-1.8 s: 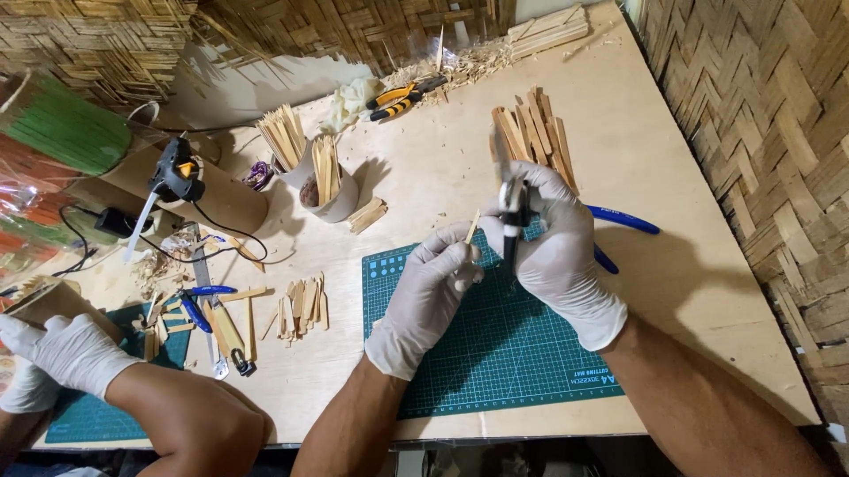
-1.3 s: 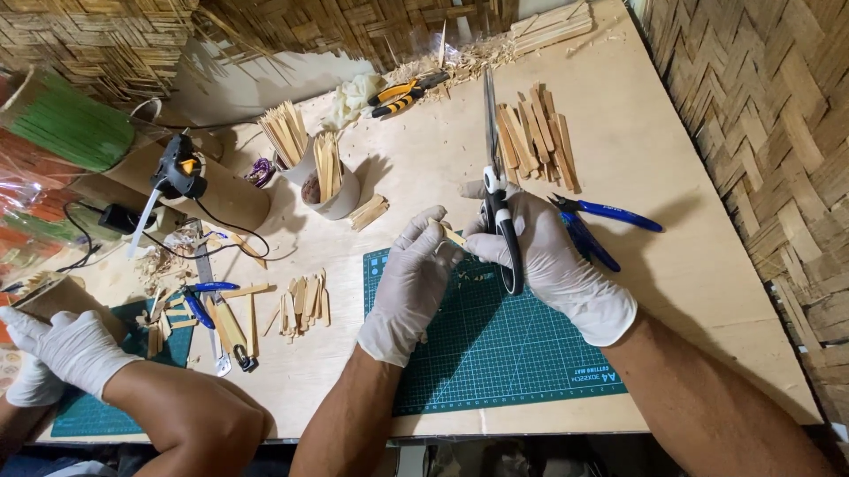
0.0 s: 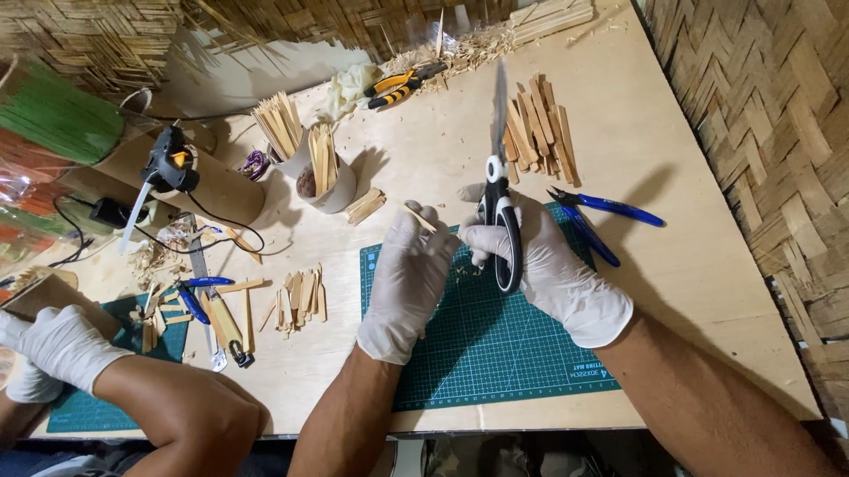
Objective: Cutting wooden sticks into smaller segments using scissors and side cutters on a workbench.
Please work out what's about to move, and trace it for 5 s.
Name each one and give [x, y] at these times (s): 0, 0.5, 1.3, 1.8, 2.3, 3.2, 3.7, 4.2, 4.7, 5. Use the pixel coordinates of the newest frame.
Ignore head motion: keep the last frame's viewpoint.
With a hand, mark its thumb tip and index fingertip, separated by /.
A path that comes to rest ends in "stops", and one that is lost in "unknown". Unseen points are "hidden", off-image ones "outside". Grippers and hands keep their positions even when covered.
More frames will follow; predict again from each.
black and white scissors: [497, 183] [488, 192] [463, 235] [452, 245] [455, 243] [450, 246] [449, 247] [451, 237] stops
pale wooden stick: [419, 219] [434, 213] [390, 203] [387, 200] [395, 202] [393, 207] [391, 207] [393, 194] stops
left hand: [410, 210]/[415, 210] [438, 213]/[433, 218] [406, 204]/[410, 214] [402, 206]/[403, 215] [411, 209]/[411, 215] [409, 208]/[413, 213] [407, 208]/[411, 212] [427, 213]/[430, 218] [421, 215]/[423, 218] [422, 214]/[423, 216]
right hand: [460, 235]/[463, 207] [455, 233]/[464, 189] [447, 269]/[449, 252] [442, 284]/[442, 259] [445, 282]/[440, 249] [437, 284]/[436, 257] [437, 286]/[435, 257] [437, 274]/[443, 239] [437, 274]/[437, 241] [425, 273]/[430, 241]

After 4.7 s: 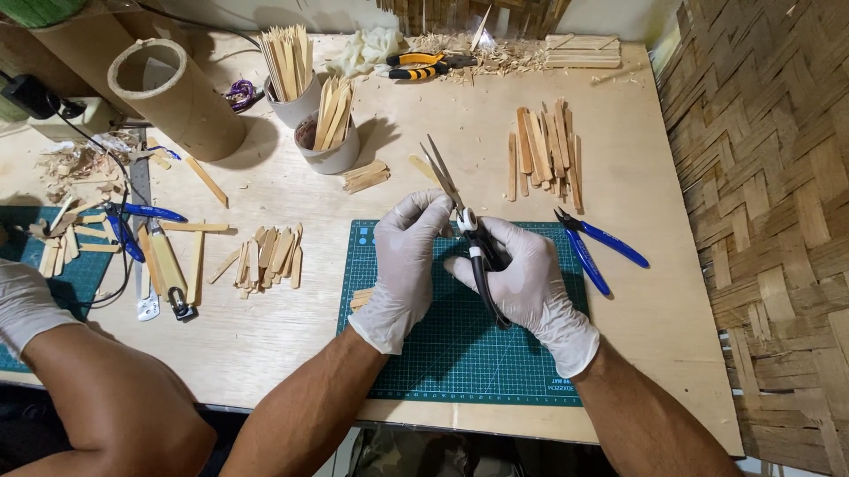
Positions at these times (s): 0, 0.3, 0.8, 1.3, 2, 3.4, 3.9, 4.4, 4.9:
black and white scissors: [471, 229] [472, 228] [469, 238] [479, 237] [480, 237] [479, 238] [478, 239] [486, 219] [541, 189]
pale wooden stick: [428, 172] [431, 171] [414, 168] [426, 163] [437, 173] [436, 175] [435, 176] [421, 165] [472, 195]
left hand: [454, 199]/[455, 202] [457, 198]/[457, 200] [434, 186]/[437, 191] [438, 188]/[438, 190] [444, 199]/[445, 202] [445, 204]/[449, 204] [445, 208]/[447, 206] [437, 189]/[436, 193] [476, 217]/[473, 218]
right hand: [451, 264]/[457, 229] [443, 259]/[454, 228] [449, 280]/[452, 251] [462, 278]/[456, 238] [466, 281]/[460, 241] [466, 281]/[460, 256] [466, 279]/[460, 258] [459, 268]/[462, 228] [490, 222]/[513, 180]

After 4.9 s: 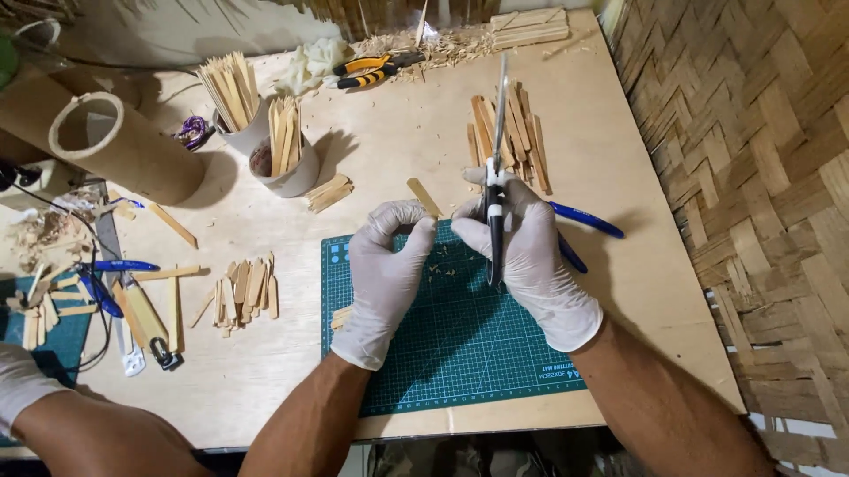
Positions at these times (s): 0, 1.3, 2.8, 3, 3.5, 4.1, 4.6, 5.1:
black and white scissors: [495, 180] [486, 186] [475, 187] [469, 189] [483, 188] [489, 171] [494, 161] [488, 167]
pale wooden stick: [424, 199] [418, 212] [393, 202] [398, 203] [431, 214] [339, 173] hidden hidden
left hand: [433, 220]/[431, 222] [429, 214]/[419, 217] [399, 200]/[398, 204] [404, 199]/[405, 200] [445, 220]/[444, 216] [352, 183]/[342, 176] [330, 194]/[331, 191] [354, 237]/[352, 236]
right hand: [449, 223]/[465, 176] [445, 227]/[460, 182] [449, 220]/[464, 186] [440, 226]/[451, 193] [447, 223]/[461, 180] [459, 211]/[474, 172] [473, 199]/[491, 162] [464, 203]/[480, 169]

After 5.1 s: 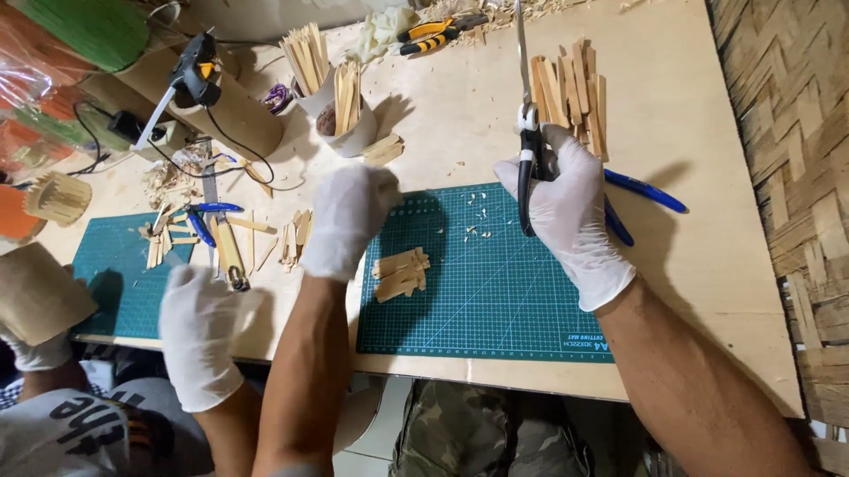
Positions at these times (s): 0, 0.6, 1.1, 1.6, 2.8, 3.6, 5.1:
black and white scissors: [528, 127] [520, 131] [519, 136] [512, 139] [526, 144] [496, 166] [464, 198]
tan wooden stick: hidden hidden hidden hidden [468, 173] [421, 138] [406, 135]
left hand: [400, 196]/[398, 195] [409, 282]/[412, 273] [417, 271]/[418, 270] [397, 249]/[404, 261] [474, 179]/[468, 161] [436, 155]/[438, 155] [422, 146]/[424, 152]
right hand: [500, 164]/[520, 130] [499, 170]/[519, 135] [497, 178]/[513, 139] [493, 181]/[499, 149] [485, 183]/[504, 140] [469, 202]/[480, 162] [445, 235]/[446, 197]

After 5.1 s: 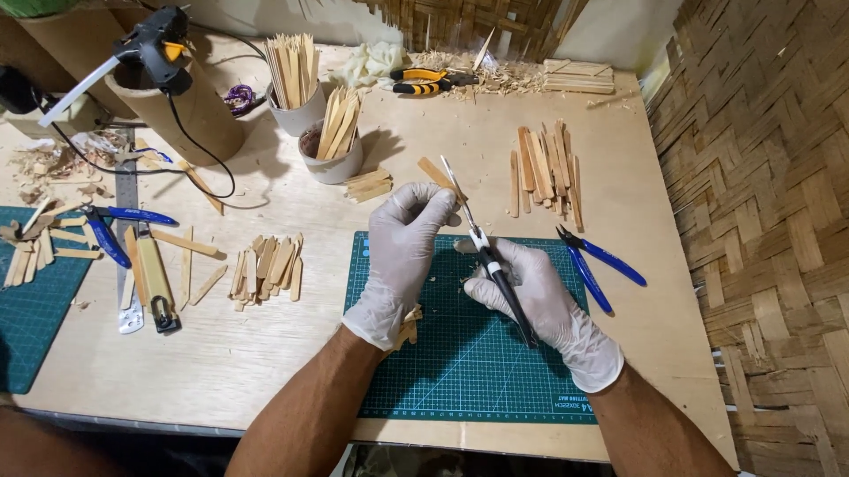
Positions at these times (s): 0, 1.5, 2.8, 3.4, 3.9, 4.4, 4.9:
black and white scissors: [484, 249] [482, 250] [483, 248] [476, 248] [534, 213] [540, 209] [525, 215]
tan wooden stick: [440, 178] [443, 185] [441, 187] [439, 183] [456, 188] [499, 224] [487, 232]
left hand: [457, 191]/[455, 198] [460, 196]/[461, 205] [461, 198]/[463, 209] [455, 194]/[459, 203] [471, 203]/[463, 209] [505, 235]/[500, 239] [489, 232]/[496, 233]
right hand: [463, 285]/[461, 245] [459, 280]/[464, 273] [461, 281]/[466, 254] [451, 281]/[458, 245] [493, 245]/[503, 205] [496, 248]/[507, 208] [487, 258]/[494, 217]

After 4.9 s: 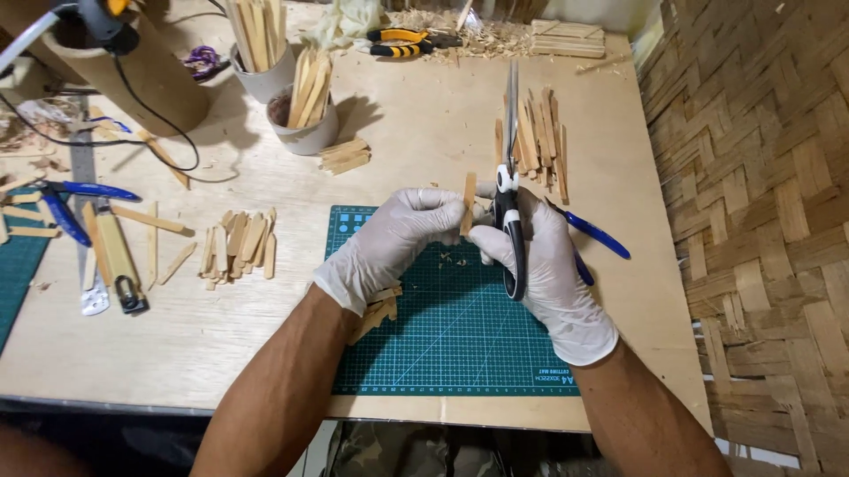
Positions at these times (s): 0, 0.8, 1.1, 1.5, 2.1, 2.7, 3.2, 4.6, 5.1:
black and white scissors: [508, 186] [453, 251] [450, 253] [446, 264] [443, 269] stops
tan wooden stick: [468, 204] [366, 135] [366, 139] [352, 151] [383, 176] [389, 183] stops
left hand: [470, 204]/[478, 206] [358, 135]/[381, 142] [351, 137]/[380, 148] [365, 158]/[366, 185] [416, 187]/[391, 214] [424, 183]/[406, 217] [426, 192]/[405, 221] [435, 200]/[400, 224] [433, 198]/[400, 221]
right hand: [468, 232]/[475, 189] [450, 303]/[427, 265] [447, 305]/[424, 268] [442, 320]/[415, 279] [443, 325]/[440, 304] [442, 324]/[450, 309] [440, 316]/[462, 314] [437, 318]/[439, 296] [436, 315]/[433, 293]

